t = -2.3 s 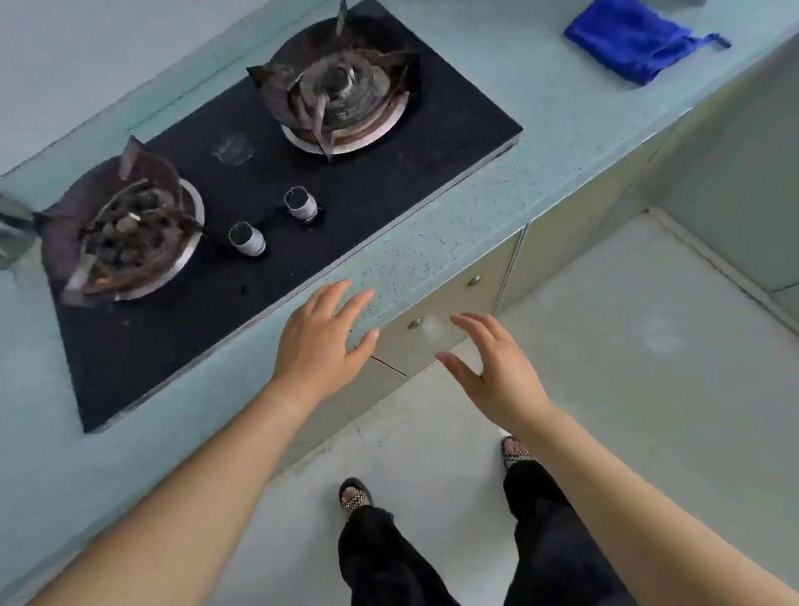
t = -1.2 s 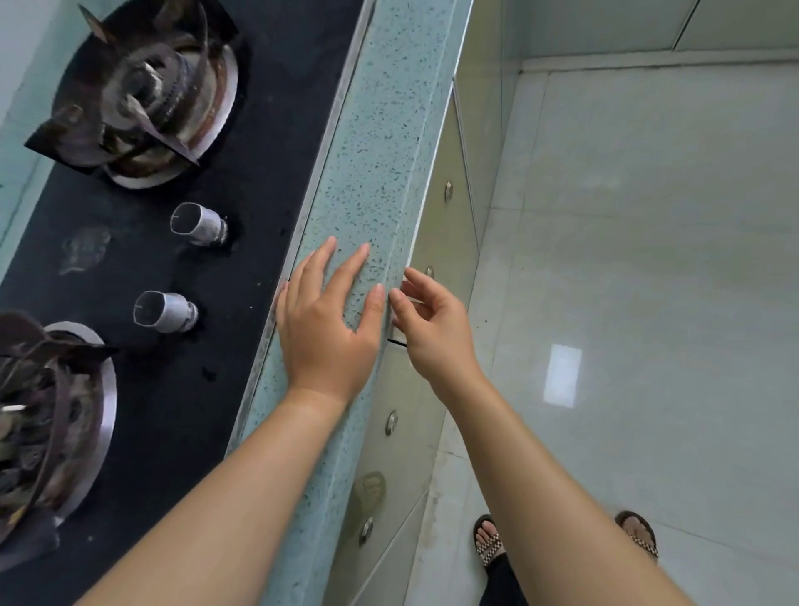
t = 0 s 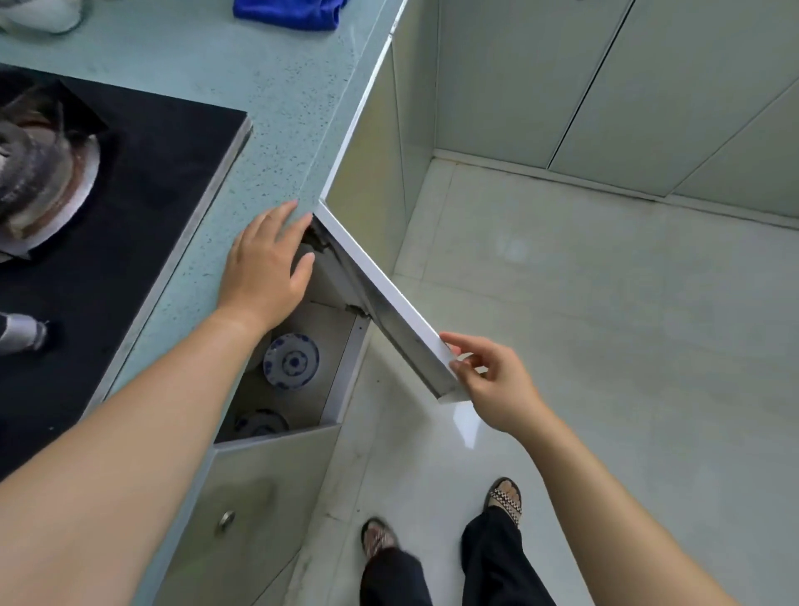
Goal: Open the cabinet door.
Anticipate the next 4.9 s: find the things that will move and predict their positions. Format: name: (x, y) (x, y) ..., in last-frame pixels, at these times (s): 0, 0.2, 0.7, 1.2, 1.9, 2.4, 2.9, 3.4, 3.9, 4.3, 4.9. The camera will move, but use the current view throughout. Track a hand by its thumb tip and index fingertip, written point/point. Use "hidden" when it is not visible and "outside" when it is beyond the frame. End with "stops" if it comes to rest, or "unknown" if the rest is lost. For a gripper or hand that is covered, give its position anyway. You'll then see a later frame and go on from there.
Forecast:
olive cabinet door with white edge: (393, 319) (404, 304) (419, 277) (419, 270) (426, 278) stops
olive cabinet door with white edge: (250, 512) (250, 512) (250, 512) (250, 512) (250, 512) (250, 512) (250, 512) (217, 574) (237, 574) (243, 579) (253, 590)
left hand: (306, 255)/(302, 215) (302, 251)/(296, 212) (309, 261)/(307, 225) (315, 258)/(307, 230) (222, 421)/(178, 402) (184, 527)/(128, 526) (227, 494)/(196, 530) (200, 460)/(187, 462) (229, 491)/(225, 514) (252, 545)/(273, 549) outside
right hand: (455, 358)/(436, 336) (463, 333)/(456, 308) (512, 246)/(508, 234) (508, 230)/(510, 209) (298, 332)/(269, 291) (178, 437)/(143, 427) (207, 405)/(154, 415) (215, 380)/(171, 380) (213, 425)/(172, 429) (194, 489)/(155, 495) outside

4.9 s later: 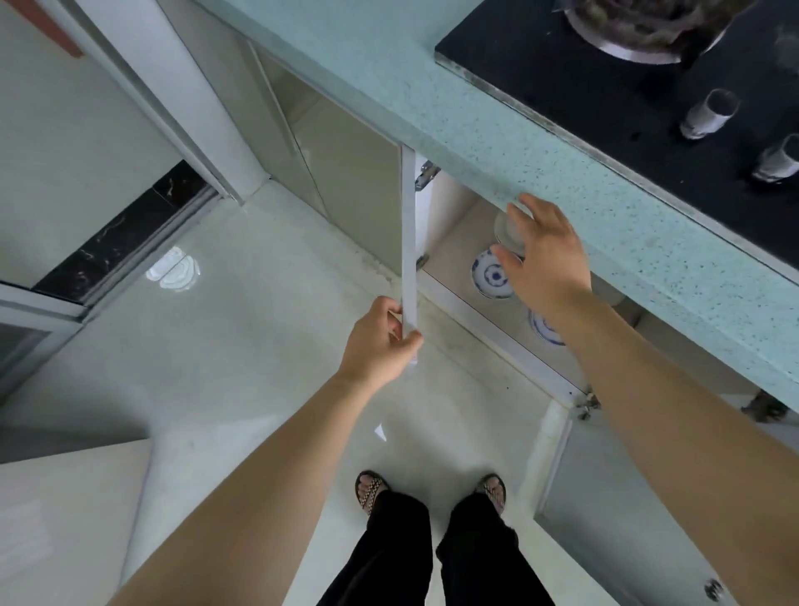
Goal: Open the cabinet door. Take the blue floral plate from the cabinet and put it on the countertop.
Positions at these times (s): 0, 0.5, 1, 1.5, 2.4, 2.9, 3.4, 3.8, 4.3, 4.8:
olive cabinet door with white edge: (408, 250) (385, 264) (343, 243) (357, 233) (316, 231) stops
stack of blue floral plates: (546, 326) (546, 326) (546, 326) (546, 326) (546, 326) (546, 326) (555, 326) (546, 346) (543, 350) (533, 363)
left hand: (417, 331)/(405, 313) (372, 282)/(362, 252) (283, 215)/(290, 207) (302, 219)/(300, 201) (522, 340)/(530, 323) (508, 335)/(513, 320) (512, 334)/(514, 319) (512, 327)/(517, 314) (531, 329)/(540, 321) (519, 337)/(531, 327)
right hand: (499, 245)/(513, 204) (471, 199)/(474, 166) (467, 172)/(464, 150) (469, 194)/(479, 170) (537, 358)/(554, 350) (553, 343)/(572, 342) (558, 348)/(570, 342) (549, 364)/(567, 360) (558, 366)/(571, 358) (553, 387)/(565, 374)

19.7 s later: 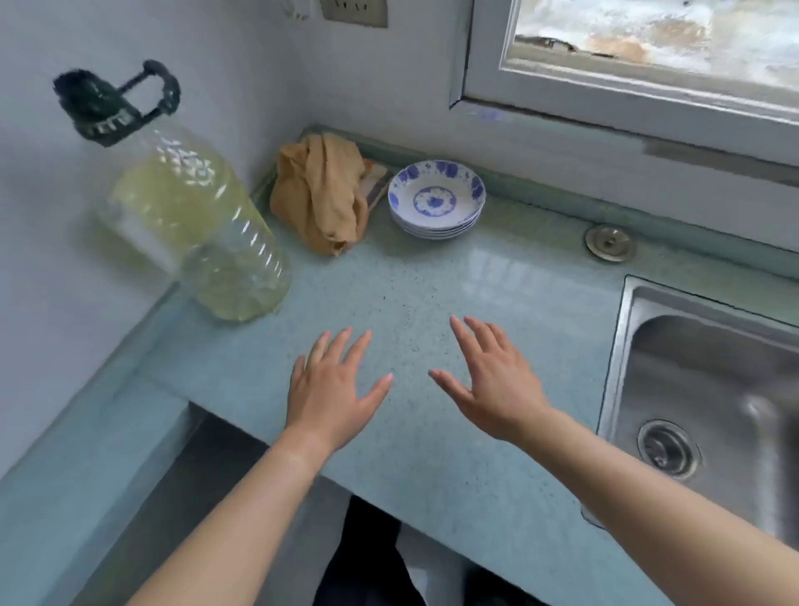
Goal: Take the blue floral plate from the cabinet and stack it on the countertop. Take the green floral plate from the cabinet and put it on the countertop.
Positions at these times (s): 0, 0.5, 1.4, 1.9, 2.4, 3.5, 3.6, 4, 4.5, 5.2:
left hand: (389, 375)/(365, 329) outside unknown
right hand: (433, 368)/(455, 312) outside unknown

